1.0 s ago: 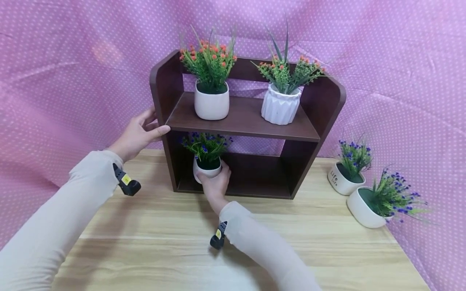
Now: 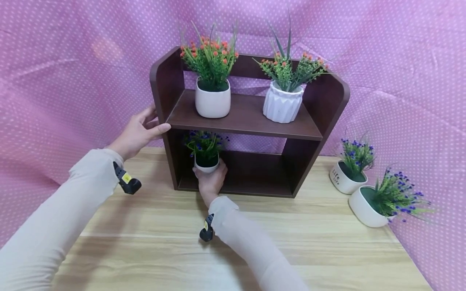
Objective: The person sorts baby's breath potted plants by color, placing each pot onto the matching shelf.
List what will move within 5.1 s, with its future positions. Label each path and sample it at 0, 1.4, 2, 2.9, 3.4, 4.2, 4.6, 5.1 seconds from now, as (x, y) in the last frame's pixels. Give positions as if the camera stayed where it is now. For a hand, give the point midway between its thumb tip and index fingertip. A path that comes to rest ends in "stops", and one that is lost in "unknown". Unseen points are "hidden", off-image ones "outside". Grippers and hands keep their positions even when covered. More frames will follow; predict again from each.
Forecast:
right hand: (203, 163) (207, 165) (218, 165) (231, 177) (247, 178) (294, 185) (321, 191) (352, 201)

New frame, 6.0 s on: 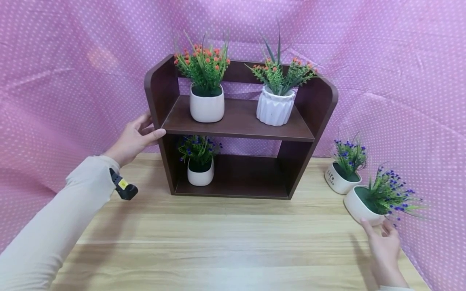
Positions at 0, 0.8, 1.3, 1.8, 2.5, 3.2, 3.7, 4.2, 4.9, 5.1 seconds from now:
purple baby's breath in plain white oval pot: (374, 201) (374, 201) (374, 201) (373, 202) (372, 200) (372, 200) (376, 203) (376, 200) (371, 194) (366, 192)
right hand: (372, 217) (374, 218) (368, 214) (367, 209) (369, 206) (369, 204) (371, 208) (371, 205) (364, 202) (360, 202)

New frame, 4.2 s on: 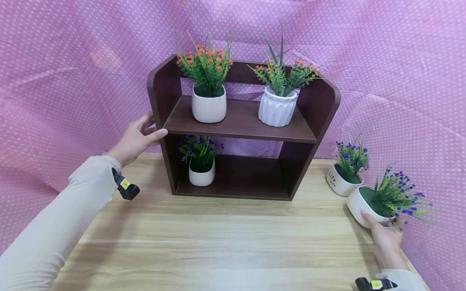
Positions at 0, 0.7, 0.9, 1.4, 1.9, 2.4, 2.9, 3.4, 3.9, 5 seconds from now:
purple baby's breath in plain white oval pot: (379, 202) (373, 196) (368, 194) (354, 192) (337, 192) (314, 193) (291, 195) (276, 192) (262, 182) (245, 163)
right hand: (373, 208) (366, 204) (362, 204) (349, 201) (331, 202) (311, 202) (289, 204) (274, 199) (261, 191) (242, 170)

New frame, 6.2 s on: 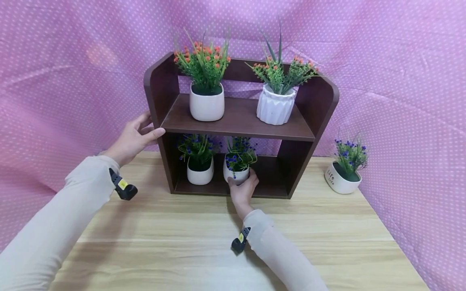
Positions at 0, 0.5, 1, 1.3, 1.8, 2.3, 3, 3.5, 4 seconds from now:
right hand: (236, 173) (237, 172) (236, 172) (236, 171) (240, 171) (247, 176) (275, 192) (314, 196) (343, 195)

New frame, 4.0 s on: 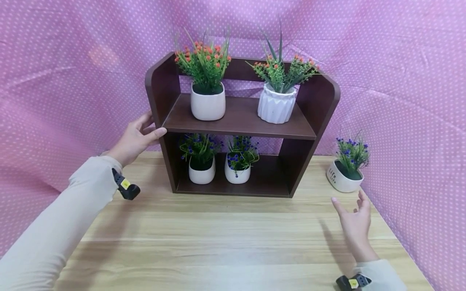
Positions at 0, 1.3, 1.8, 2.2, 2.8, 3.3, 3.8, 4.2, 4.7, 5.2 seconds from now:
right hand: (345, 193) (358, 177) (353, 176) (349, 176) (346, 175) (348, 177) (353, 176) (353, 178) (353, 181) (352, 184)

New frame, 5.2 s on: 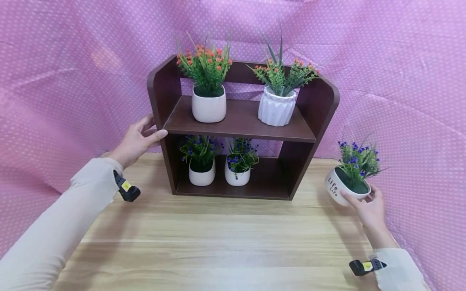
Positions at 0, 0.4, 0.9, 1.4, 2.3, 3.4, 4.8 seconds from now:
purple baby's breath in white 'Life' pot: (351, 177) (350, 180) (347, 186) (338, 192) (304, 197) (284, 186) (273, 169)
right hand: (351, 187) (350, 190) (347, 197) (337, 203) (308, 207) (287, 194) (272, 176)

